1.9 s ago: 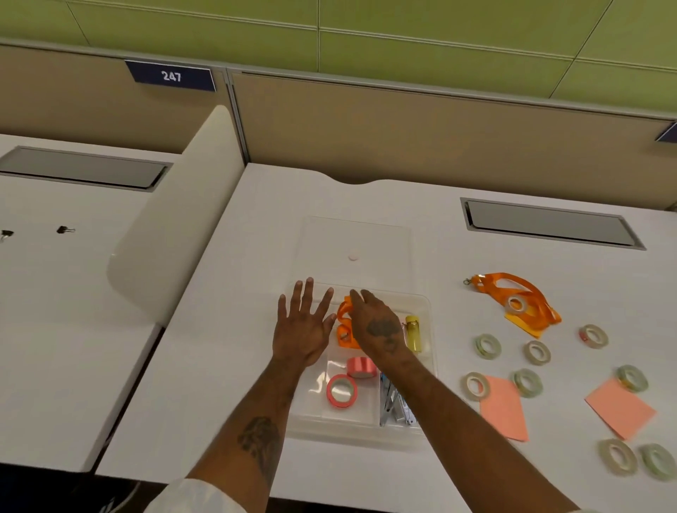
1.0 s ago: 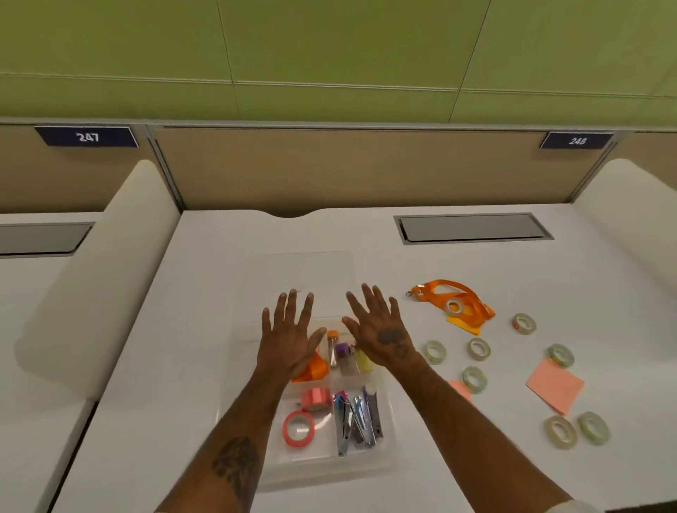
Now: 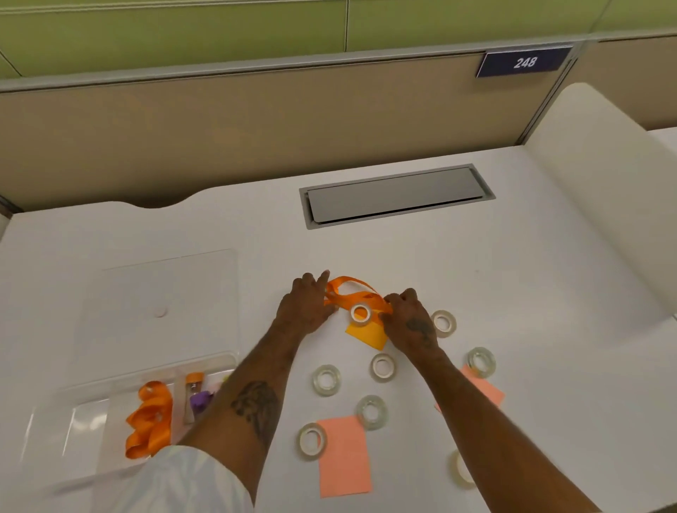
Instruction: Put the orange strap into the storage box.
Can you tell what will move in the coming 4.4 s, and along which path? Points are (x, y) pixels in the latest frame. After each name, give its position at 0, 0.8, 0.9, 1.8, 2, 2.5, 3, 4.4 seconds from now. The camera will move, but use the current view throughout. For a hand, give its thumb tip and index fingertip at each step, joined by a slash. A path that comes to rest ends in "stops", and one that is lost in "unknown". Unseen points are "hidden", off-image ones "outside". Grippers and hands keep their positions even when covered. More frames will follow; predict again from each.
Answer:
orange lanyard strap: (357, 296) (356, 284) (349, 276) (155, 330) (89, 366) (45, 392) (116, 414) (127, 411)
left hand: (335, 305)/(324, 273) (337, 305)/(325, 260) (356, 305)/(333, 252) (143, 321)/(166, 304) (92, 342)/(121, 324) (23, 377)/(62, 384) (83, 415)/(91, 384) (117, 420)/(89, 376)
right hand: (387, 312)/(388, 306) (366, 252)/(361, 247) (349, 246)/(342, 242) (206, 320)/(185, 314) (106, 362)/(91, 400) (64, 405)/(64, 403) (142, 409)/(144, 411) (121, 442)/(128, 393)

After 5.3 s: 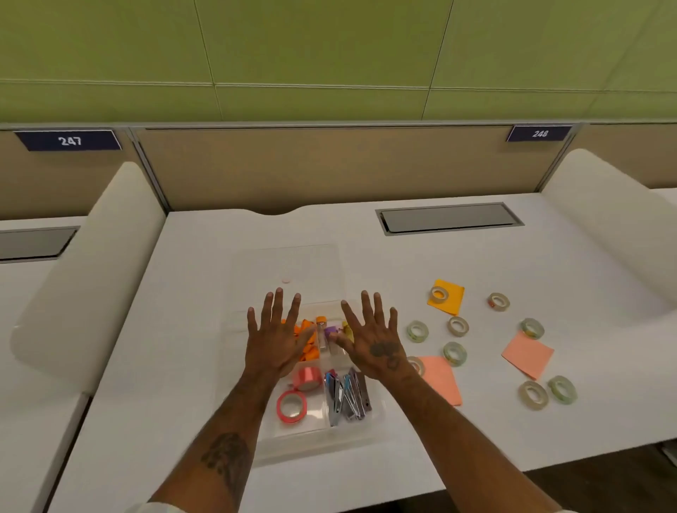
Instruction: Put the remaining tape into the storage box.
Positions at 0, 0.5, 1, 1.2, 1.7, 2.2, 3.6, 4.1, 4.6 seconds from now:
clear tape roll: (533, 395) (533, 395) (516, 379) (509, 373) (492, 357) (379, 341) (246, 400) (246, 400) hidden
left hand: (312, 328)/(294, 300) (424, 355)/(411, 317) (453, 387)/(425, 350) (453, 381)/(422, 348) (427, 377)/(415, 361) (347, 362)/(344, 345) (225, 399)/(203, 355) (244, 389)/(218, 342) (335, 367)/(316, 320)
right hand: (336, 333)/(351, 312) (433, 365)/(442, 345) (522, 401)/(512, 369) (529, 403)/(519, 376) (493, 368)/(494, 349) (376, 356)/(379, 330) (241, 395)/(248, 351) (269, 383)/(283, 333) (354, 365)/(367, 326)

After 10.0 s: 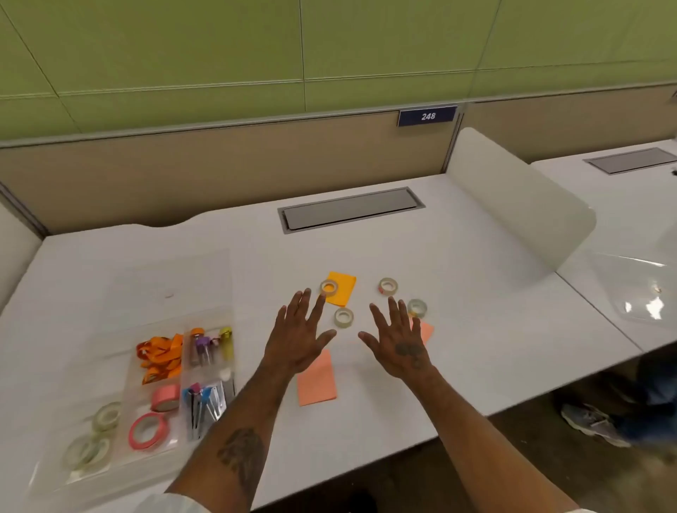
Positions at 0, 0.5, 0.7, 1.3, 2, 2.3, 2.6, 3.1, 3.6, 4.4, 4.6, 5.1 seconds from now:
clear tape roll with reddish core: (388, 286) (388, 286) (388, 286) (388, 286) (390, 295) (377, 284) (340, 289) (236, 317) (84, 396) hidden hidden hidden
greenish clear tape roll: (417, 308) (417, 308) (417, 308) (417, 292) (423, 294) (413, 287) (377, 284) (287, 308) (144, 376) (76, 416) (64, 419) hidden
left hand: (333, 329)/(319, 294) (388, 303)/(375, 273) (392, 297)/(381, 268) (387, 296)/(386, 269) (393, 299)/(390, 280) (381, 287)/(376, 272) (346, 289)/(345, 277) (240, 327)/(236, 303) (82, 410)/(87, 375) (48, 456)/(41, 417) (26, 446)/(3, 407) (47, 432)/(30, 382)
right hand: (363, 332)/(377, 314) (412, 317)/(421, 313) (416, 315)/(422, 303) (413, 303)/(418, 286) (421, 301)/(427, 284) (412, 296)/(414, 274) (377, 289)/(374, 275) (287, 325)/(282, 301) (141, 396)/(148, 363) (68, 436)/(69, 390) (61, 441)/(52, 390) (84, 422)/(102, 362)

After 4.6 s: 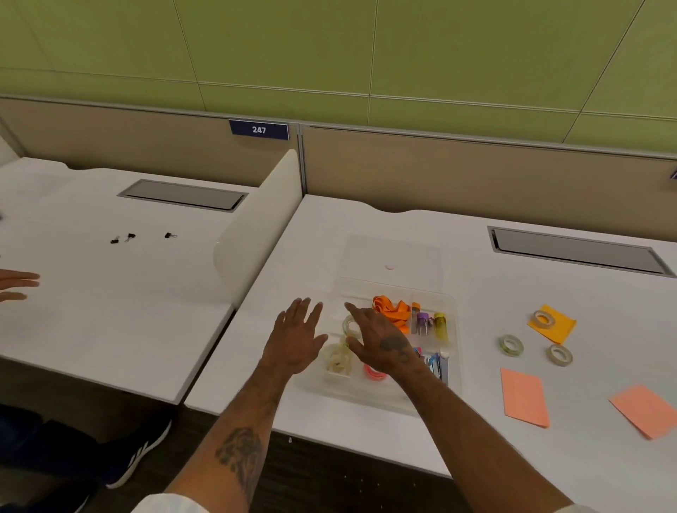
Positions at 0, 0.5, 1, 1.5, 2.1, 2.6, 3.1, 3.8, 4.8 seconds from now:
greenish clear tape roll: (511, 345) (511, 345) (511, 345) (511, 345) (511, 345) (506, 333) (500, 321) (360, 316) hidden
clear tape roll: (560, 354) (560, 354) (560, 354) (560, 354) (560, 354) (565, 340) (535, 319) (405, 310) (354, 336)
left hand: (326, 333)/(317, 301) (352, 330)/(339, 292) (438, 336)/(433, 298) (518, 338)/(510, 303) (532, 350)/(517, 318) (527, 359)/(524, 333) (509, 325)/(504, 307) (368, 323)/(369, 301) (329, 334)/(325, 303)
right hand: (346, 341)/(348, 303) (372, 335)/(386, 299) (465, 345)/(480, 321) (544, 353)/(550, 342) (552, 375)/(551, 354) (562, 349)/(571, 328) (536, 327)/(540, 309) (402, 316)/(406, 300) (349, 347)/(352, 318)

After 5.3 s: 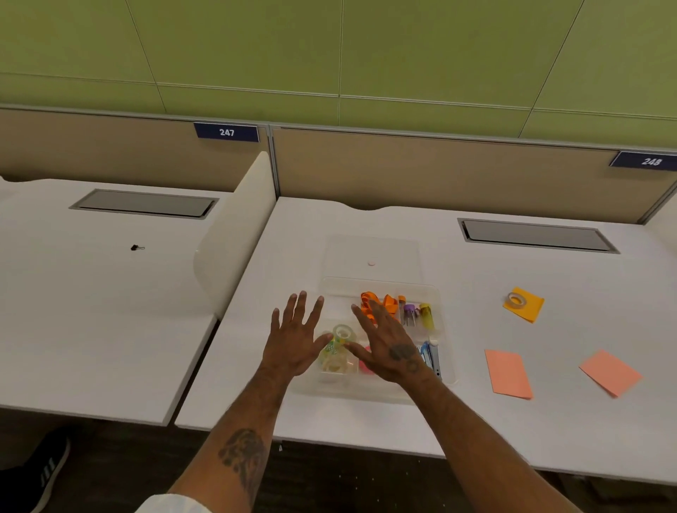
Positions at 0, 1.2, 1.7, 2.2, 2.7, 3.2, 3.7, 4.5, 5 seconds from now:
clear tape roll: (515, 299) (515, 299) (515, 299) (510, 302) (479, 294) (386, 309) (346, 341) (355, 343) (362, 344)
left hand: (331, 332)/(317, 295) (458, 310)/(438, 286) (450, 311)/(437, 288) (452, 309)/(438, 287) (436, 311)/(411, 293) (355, 351)/(328, 316) (348, 369)/(317, 323) (384, 347)/(358, 295) (497, 354)/(473, 302)
right hand: (347, 341)/(356, 303) (506, 319)/(517, 304) (512, 326)/(512, 307) (510, 308)/(517, 295) (476, 301)/(483, 286) (383, 317)/(386, 297) (345, 351)/(339, 319) (401, 327)/(412, 296) (514, 340)/(521, 323)

